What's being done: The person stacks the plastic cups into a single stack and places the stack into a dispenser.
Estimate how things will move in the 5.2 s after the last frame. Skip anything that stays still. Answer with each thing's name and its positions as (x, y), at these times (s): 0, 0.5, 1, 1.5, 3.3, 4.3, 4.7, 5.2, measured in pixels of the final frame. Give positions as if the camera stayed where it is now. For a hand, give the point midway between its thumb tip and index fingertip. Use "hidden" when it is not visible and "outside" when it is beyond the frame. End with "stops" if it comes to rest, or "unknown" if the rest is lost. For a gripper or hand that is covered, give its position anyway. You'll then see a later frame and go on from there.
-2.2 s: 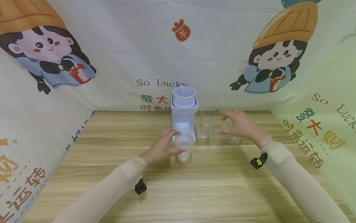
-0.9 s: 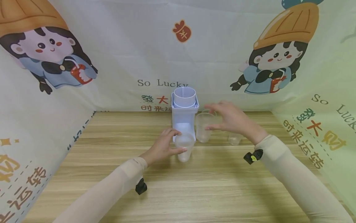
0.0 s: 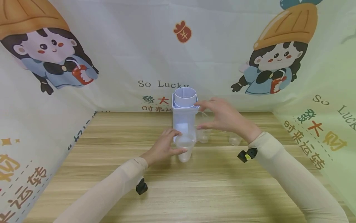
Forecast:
clear plastic cup: (194, 126) (187, 126) (185, 128) (185, 133) (185, 143) stops
right hand: (191, 117) (185, 119) (182, 120) (181, 124) (182, 135) (189, 134) (202, 130) (217, 125)

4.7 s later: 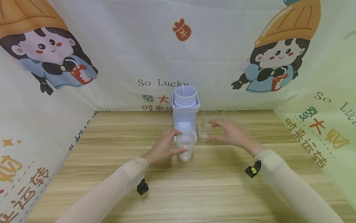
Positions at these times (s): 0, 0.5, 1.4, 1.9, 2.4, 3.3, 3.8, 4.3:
clear plastic cup: (237, 133) (237, 133) (237, 133) (237, 132) (234, 133) (224, 137) (217, 138) (210, 139)
right hand: (203, 129) (218, 124) (231, 123) (230, 123) (227, 124) (218, 126) (211, 128) (205, 130)

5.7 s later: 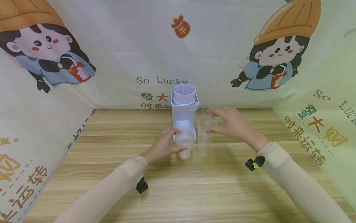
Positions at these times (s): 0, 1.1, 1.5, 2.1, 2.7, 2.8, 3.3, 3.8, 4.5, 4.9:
clear plastic cup: (205, 131) (195, 123) (190, 123) (187, 126) (186, 131) (186, 132) (186, 136) (186, 138) stops
right hand: (200, 121) (191, 112) (186, 115) (183, 119) (182, 124) (182, 125) (181, 129) (181, 132) stops

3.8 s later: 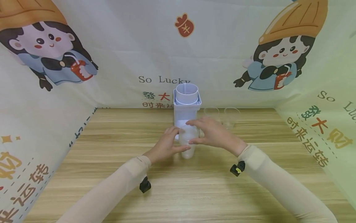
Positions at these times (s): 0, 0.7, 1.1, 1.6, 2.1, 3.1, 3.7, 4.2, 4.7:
right hand: (184, 132) (183, 133) (184, 132) (192, 124) (201, 119) stops

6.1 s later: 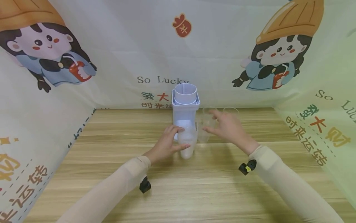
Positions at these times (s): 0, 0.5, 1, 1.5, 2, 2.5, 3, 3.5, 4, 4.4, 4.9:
clear plastic cup: (204, 130) (205, 124) (204, 117) (192, 121) (189, 126) (188, 132) (187, 136) stops
right hand: (199, 120) (202, 114) (200, 107) (188, 111) (185, 116) (184, 124) (183, 130) (183, 131) (183, 132) (184, 130) (197, 119)

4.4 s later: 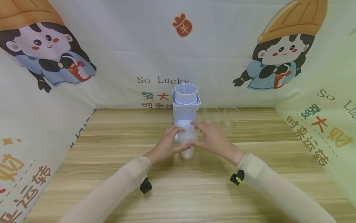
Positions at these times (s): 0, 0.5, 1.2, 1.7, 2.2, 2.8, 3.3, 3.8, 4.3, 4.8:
clear plastic cup: (210, 116) (210, 116) (210, 117) (209, 117) (209, 118) (211, 121) (212, 129) (212, 127) (206, 118) (193, 122)
right hand: (184, 131) (198, 119) (206, 111) (205, 110) (204, 110) (205, 114) (206, 119) (206, 117) (202, 109) (190, 113)

